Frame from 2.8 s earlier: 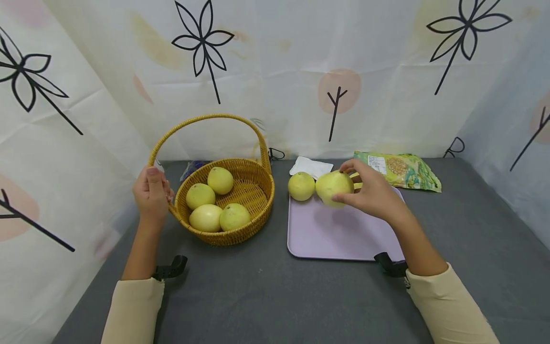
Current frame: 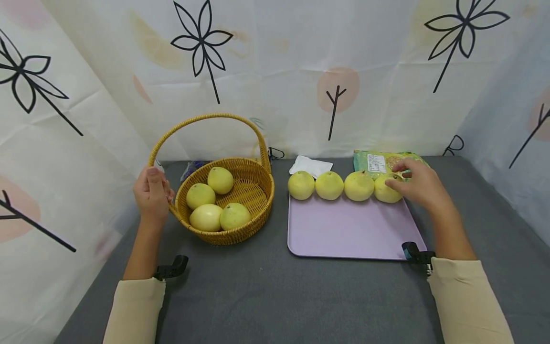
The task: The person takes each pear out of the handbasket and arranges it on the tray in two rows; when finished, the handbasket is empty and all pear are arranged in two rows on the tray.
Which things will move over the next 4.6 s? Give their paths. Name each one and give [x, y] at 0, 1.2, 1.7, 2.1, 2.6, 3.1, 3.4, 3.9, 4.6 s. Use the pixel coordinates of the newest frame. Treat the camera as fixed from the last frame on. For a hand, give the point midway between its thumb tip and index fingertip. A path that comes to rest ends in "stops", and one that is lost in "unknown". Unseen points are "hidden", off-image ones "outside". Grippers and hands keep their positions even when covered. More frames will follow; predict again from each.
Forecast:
yellow-green pear: [220, 181] [220, 181] [220, 181] [218, 180] [222, 183] [224, 188] [229, 189] [233, 187] [243, 187]
right hand: [390, 176] [258, 175] [225, 176] [216, 181] [218, 180] [217, 189] [221, 189] [227, 182] [238, 180]

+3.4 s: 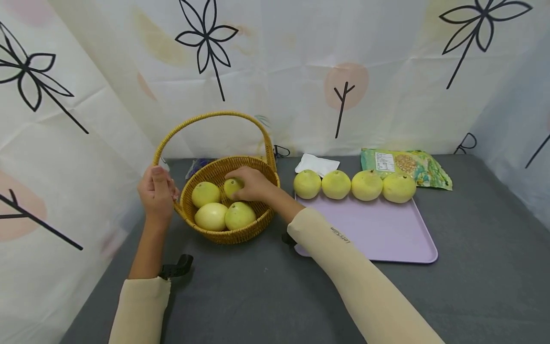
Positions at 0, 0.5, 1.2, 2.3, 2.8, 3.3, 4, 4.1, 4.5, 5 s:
yellow-green pear: [234, 188] [238, 187] [248, 187] [280, 192] [295, 197] [305, 204] [308, 217] [309, 213] [309, 209] [308, 208]
right hand: [226, 188] [232, 181] [243, 179] [275, 182] [288, 186] [297, 197] [302, 212] [303, 210] [305, 203] [303, 204]

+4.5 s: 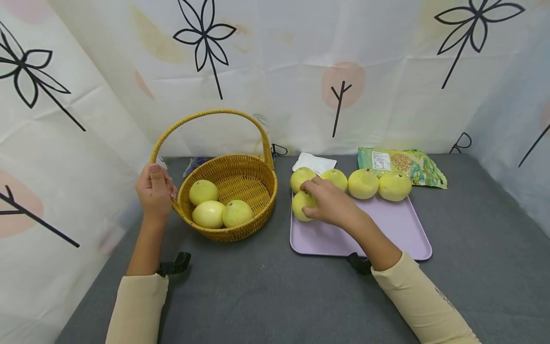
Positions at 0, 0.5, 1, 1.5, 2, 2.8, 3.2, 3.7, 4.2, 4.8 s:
yellow-green pear: [237, 214] [237, 214] [237, 214] [235, 214] [234, 215] [233, 213] [233, 211] [239, 203] [248, 200] [265, 209]
right hand: [302, 201] [300, 202] [277, 195] [229, 212] [226, 212] [226, 211] [227, 206] [233, 195] [243, 191] [261, 201]

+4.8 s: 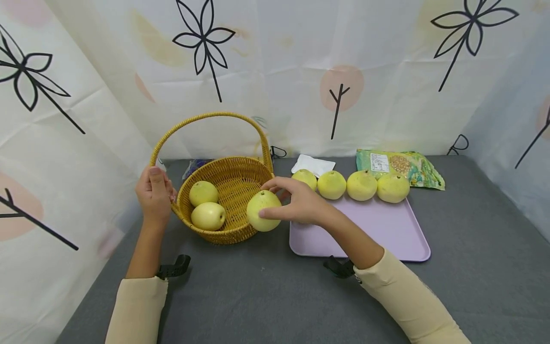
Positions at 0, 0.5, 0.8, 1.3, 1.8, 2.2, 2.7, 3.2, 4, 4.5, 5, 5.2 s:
yellow-green pear: [264, 211] [292, 208] [303, 206] [325, 195] [333, 209] [332, 222] [331, 221] [334, 207] stops
right hand: [260, 203] [288, 200] [302, 198] [323, 188] [335, 191] [332, 203] [331, 220] [334, 205] [320, 193] [296, 187] [262, 194] [247, 199]

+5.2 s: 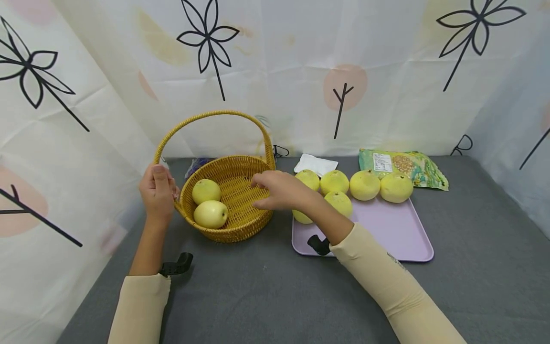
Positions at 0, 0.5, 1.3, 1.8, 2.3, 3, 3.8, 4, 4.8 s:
pale yellow pear: [211, 215] [211, 215] [215, 216] [221, 214] [228, 212] [234, 212] [239, 211] [239, 210] [244, 202]
right hand: [250, 198] [217, 215] [212, 217] [217, 216] [223, 212] [229, 215] [232, 215] [233, 215] [239, 207]

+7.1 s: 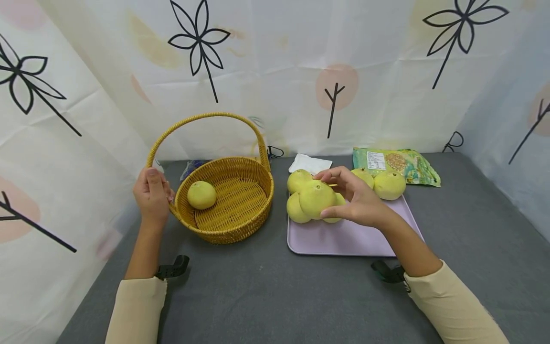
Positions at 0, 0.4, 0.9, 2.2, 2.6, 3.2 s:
pale yellow pear: [317, 200] [335, 198] [362, 192] [362, 207] stops
right hand: [322, 200] [341, 197] [367, 189] [360, 204] [362, 203] [340, 178]

